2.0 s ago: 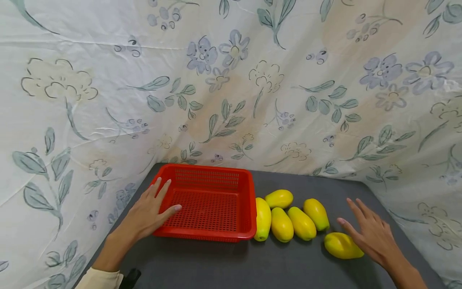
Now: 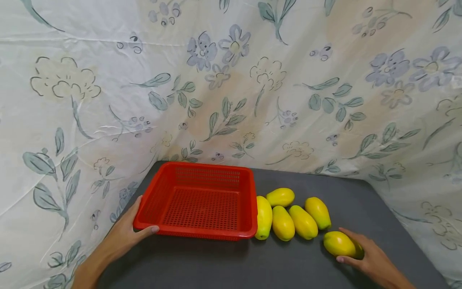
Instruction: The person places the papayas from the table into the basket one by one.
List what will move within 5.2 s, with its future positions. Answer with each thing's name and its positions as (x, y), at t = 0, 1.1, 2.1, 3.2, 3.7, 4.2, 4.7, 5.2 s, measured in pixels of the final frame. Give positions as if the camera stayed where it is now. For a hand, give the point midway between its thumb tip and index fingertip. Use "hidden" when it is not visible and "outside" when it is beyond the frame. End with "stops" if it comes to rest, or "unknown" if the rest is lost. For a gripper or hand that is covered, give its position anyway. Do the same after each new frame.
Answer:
yellow papaya: (341, 244) (331, 239) (294, 212) (251, 213) (243, 212) (224, 216) stops
right hand: (340, 242) (331, 236) (294, 209) (249, 209) (241, 209) (238, 210) (248, 208) (261, 207)

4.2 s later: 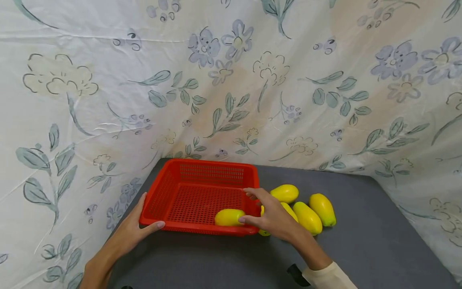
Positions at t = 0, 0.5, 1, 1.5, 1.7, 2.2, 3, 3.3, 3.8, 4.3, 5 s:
right hand: (242, 205) (252, 203) (265, 202) (278, 197) (283, 197) (294, 197) (316, 196) (322, 196) (327, 197) (326, 201) (327, 205)

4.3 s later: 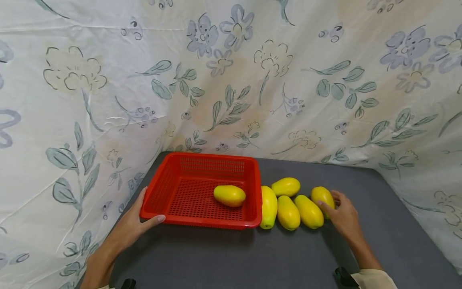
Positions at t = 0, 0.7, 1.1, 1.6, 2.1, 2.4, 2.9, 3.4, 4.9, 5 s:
yellow papaya: (323, 201) (323, 202) (326, 203) (326, 199) (315, 192) (308, 191) (296, 191) (283, 194) (237, 205) (237, 205)
right hand: (329, 196) (329, 200) (333, 200) (333, 197) (321, 189) (314, 187) (301, 188) (287, 190) (272, 195) (274, 195)

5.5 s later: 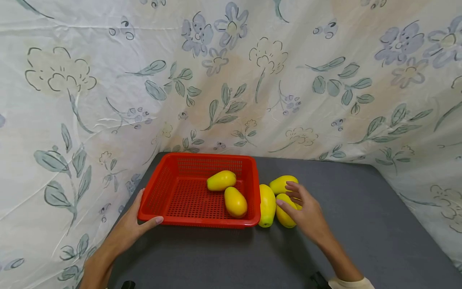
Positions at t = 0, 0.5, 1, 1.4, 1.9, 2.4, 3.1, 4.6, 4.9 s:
yellow papaya: (306, 210) (306, 210) (306, 210) (306, 210) (306, 210) (306, 205) (305, 204) (304, 196) (302, 195)
right hand: (283, 192) (291, 192) (300, 192) (306, 193) (309, 200) (307, 205) (308, 205) (310, 194) (308, 193)

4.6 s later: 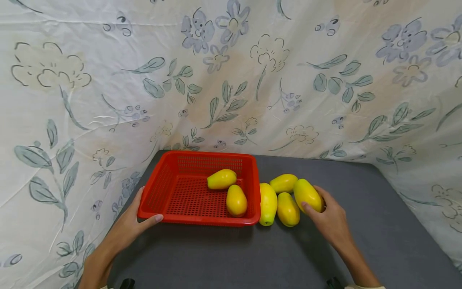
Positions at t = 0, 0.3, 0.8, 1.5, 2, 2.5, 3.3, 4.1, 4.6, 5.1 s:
yellow papaya: (308, 197) (305, 196) (299, 193) (288, 190) (276, 191) (265, 190) (193, 206) stops
right hand: (311, 193) (309, 193) (303, 190) (292, 189) (279, 189) (266, 189) (262, 192) (272, 193) (280, 194) (288, 196)

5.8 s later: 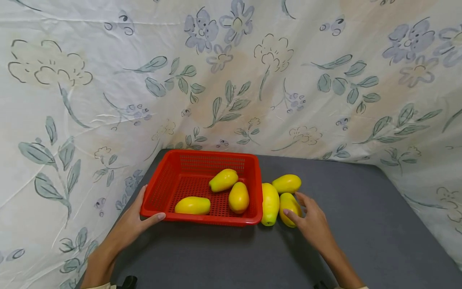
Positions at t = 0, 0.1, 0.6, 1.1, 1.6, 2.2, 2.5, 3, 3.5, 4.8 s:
yellow papaya: (289, 210) (289, 210) (290, 210) (292, 209) (295, 206) (292, 201) (291, 199) (286, 197) (277, 196) (224, 206)
right hand: (292, 201) (291, 202) (290, 206) (291, 206) (296, 201) (295, 196) (295, 194) (290, 194) (281, 193) (266, 196)

